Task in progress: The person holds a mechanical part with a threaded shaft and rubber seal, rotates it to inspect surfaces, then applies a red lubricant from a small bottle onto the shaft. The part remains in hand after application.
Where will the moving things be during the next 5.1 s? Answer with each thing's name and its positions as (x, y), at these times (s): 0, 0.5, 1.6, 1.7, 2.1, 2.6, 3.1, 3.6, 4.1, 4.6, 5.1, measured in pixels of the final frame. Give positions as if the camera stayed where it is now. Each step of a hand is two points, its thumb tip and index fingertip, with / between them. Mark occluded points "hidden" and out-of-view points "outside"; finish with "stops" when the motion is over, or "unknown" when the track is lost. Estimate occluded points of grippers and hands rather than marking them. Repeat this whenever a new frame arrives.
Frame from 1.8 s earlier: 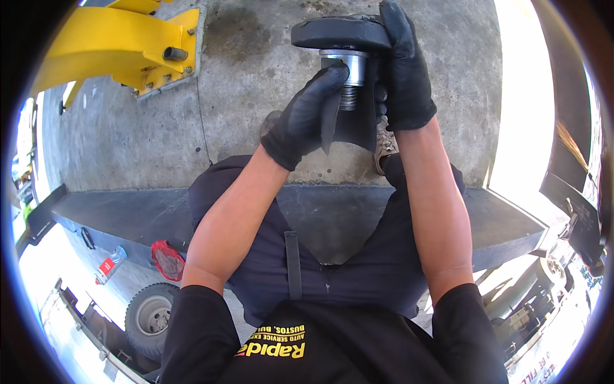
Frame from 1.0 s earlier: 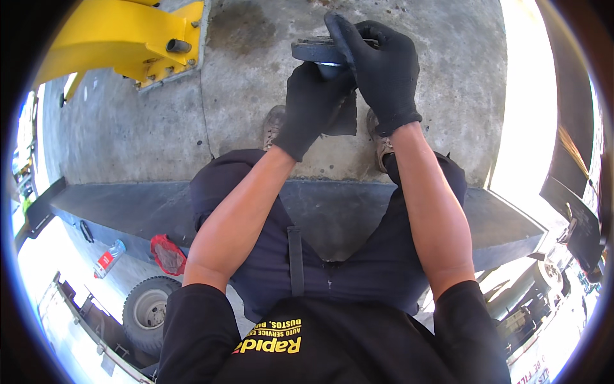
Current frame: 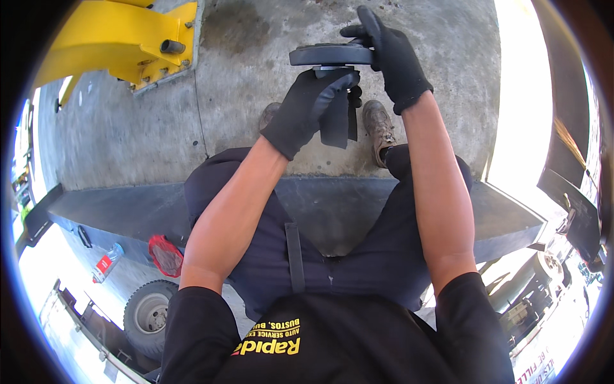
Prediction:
round rubber lift pad with threaded shaft: (333, 61) (352, 77) (335, 63) (323, 64) (359, 90) (358, 67) (337, 63) (360, 78) (342, 71) (353, 76) (346, 67)
dark sandpaper sheet: (338, 119) (348, 141) (340, 122) (335, 120) (338, 148) (342, 127) (338, 122) (355, 134) (340, 133) (347, 138) (338, 129)
left hand: (352, 73)/(354, 77) (362, 93)/(385, 90) (361, 74)/(361, 66) (358, 77)/(347, 59) (367, 123)/(378, 85) (377, 90)/(378, 71) (354, 78)/(368, 76) (382, 102)/(385, 77) (363, 99)/(375, 84) (375, 92)/(390, 89) (370, 94)/(368, 81)
right hand: (364, 11)/(347, 29) outside/(318, 29) (361, 7)/(338, 17) (347, 10)/(331, 26) (366, 9)/(314, 28) (389, 19)/(349, 19) (381, 9)/(345, 13) (378, 4)/(327, 14) outside/(346, 0) (378, 2)/(332, 8) (402, 3)/(363, 14)

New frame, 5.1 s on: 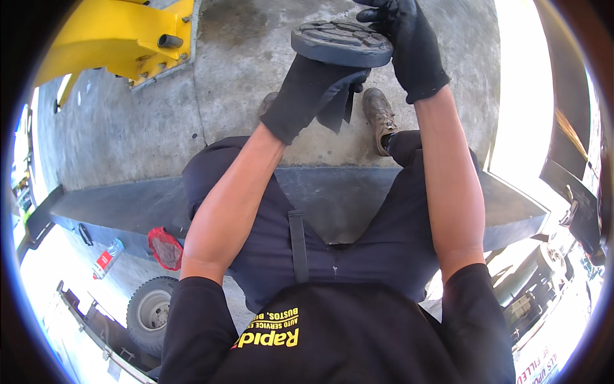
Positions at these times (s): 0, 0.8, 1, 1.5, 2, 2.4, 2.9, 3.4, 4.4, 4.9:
round rubber lift pad with threaded shaft: (342, 48) (362, 43) (374, 36) (370, 35) (362, 38) (356, 66) (368, 85) (357, 63) (327, 54) (377, 82)
dark sandpaper sheet: (336, 109) (358, 107) (363, 102) (363, 98) (366, 103) (365, 119) (378, 147) (369, 123) (344, 100) (365, 143)
left hand: (367, 73)/(365, 61) (327, 29)/(384, 48) (309, 21)/(373, 38) (321, 28)/(395, 41) (364, 51)/(397, 57) (360, 93)/(374, 70) (393, 109)/(404, 82) (381, 83)/(390, 74) (361, 73)/(357, 53) (388, 111)/(410, 97)
right hand: outside (392, 3)/(355, 7) (394, 14)/(373, 10) outside (390, 5)/(364, 3) (382, 13)/(349, 9) (387, 44)/(340, 22) (376, 0)/outside (351, 26)/(343, 19) (390, 14)/(339, 9)

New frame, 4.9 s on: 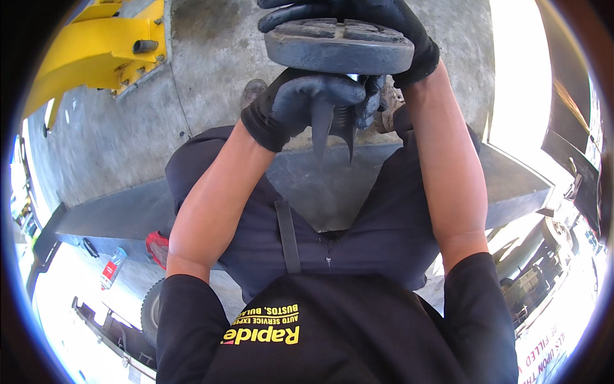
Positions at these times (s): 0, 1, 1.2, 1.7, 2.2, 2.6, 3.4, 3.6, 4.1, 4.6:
round rubber lift pad with threaded shaft: (339, 56) (329, 57) (346, 62) (310, 29) (319, 25) (313, 41) (316, 35) (322, 60) (288, 34) (310, 33)
dark sandpaper sheet: (332, 127) (320, 131) (330, 123) (315, 112) (304, 105) (298, 100) (308, 118) (311, 124) (271, 94) hidden
left hand: (352, 88)/(383, 68) (320, 82)/(363, 70) (332, 85)/(359, 77) (334, 43)/(328, 19) (330, 52)/(319, 33) (319, 67)/(323, 52) (336, 68)/(320, 43) (335, 89)/(346, 60) (299, 59)/(295, 45) (317, 58)/(303, 40)
right hand: outside outside outside outside (284, 24)/outside (293, 59)/(280, 20) (287, 38)/(281, 15) (298, 64)/(265, 29) (269, 41)/outside (275, 32)/(280, 5)

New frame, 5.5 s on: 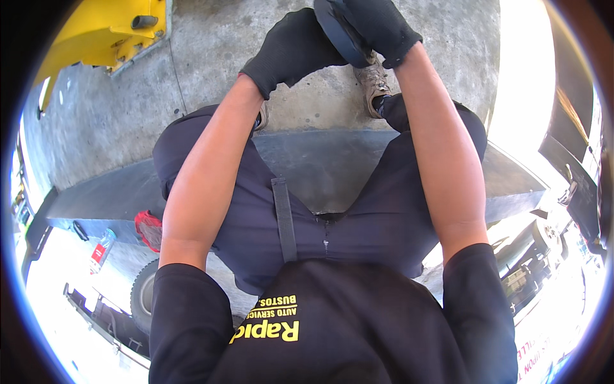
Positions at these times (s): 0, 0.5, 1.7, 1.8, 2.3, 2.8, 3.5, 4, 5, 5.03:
round rubber lift pad with threaded shaft: (341, 35) (315, 17) (329, 29) (336, 24) (347, 10) (344, 13) (345, 21) (317, 11) (348, 4) (338, 5)
dark sandpaper sheet: hidden (298, 76) (318, 95) (320, 90) (320, 76) (319, 75) (338, 87) (319, 72) (321, 64) (319, 62)
left hand: (340, 47)/(338, 31) (337, 36)/(337, 30) (316, 9)/(361, 21) (323, 5)/(365, 17) (341, 23)/(357, 31) (346, 35)/(358, 23) (371, 43)/(383, 42) (342, 28)/(346, 10) (346, 15)/(356, 13) (343, 14)/(350, 13)
right hand: outside (303, 15)/outside (344, 4)/outside (350, 1)/outside outside outside outside outside outside outside

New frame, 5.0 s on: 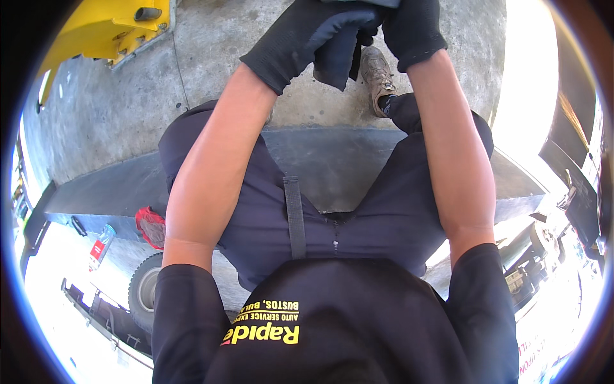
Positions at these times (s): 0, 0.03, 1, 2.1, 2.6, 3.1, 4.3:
round rubber lift pad with threaded shaft: (366, 3) (355, 3) hidden hidden (330, 20) hidden (340, 9)
dark sandpaper sheet: (336, 61) (332, 60) (333, 54) (330, 43) (339, 60) (338, 47) (332, 79)
left hand: (364, 14)/(373, 13) (360, 13)/(366, 12) (355, 5)/(370, 1) outside outside (345, 6)/(351, 1) (359, 33)/(369, 28)

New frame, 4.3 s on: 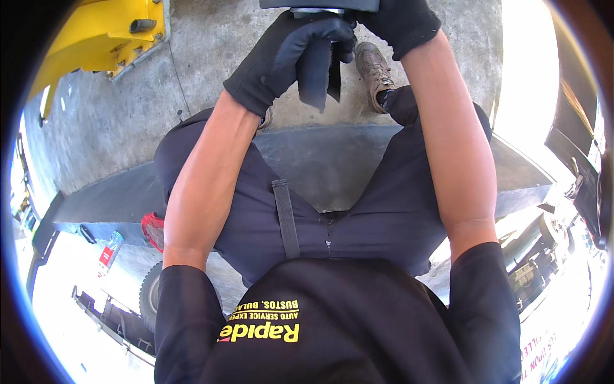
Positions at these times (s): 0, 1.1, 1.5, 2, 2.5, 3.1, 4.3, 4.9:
round rubber lift pad with threaded shaft: (319, 6) (316, 4) (320, 13) (311, 7) outside outside (329, 15) (299, 20)
dark sandpaper sheet: (318, 77) (315, 67) (320, 92) (297, 72) (325, 53) (310, 63) (301, 89) (294, 83)
left hand: (340, 28)/(351, 22) (342, 18)/(345, 12) (339, 32)/(366, 32) (331, 22)/(330, 6) (339, 26)/outside outside (330, 50)/(344, 9) (324, 45)/(319, 22)
right hand: outside outside outside outside outside outside outside (293, 53)/outside

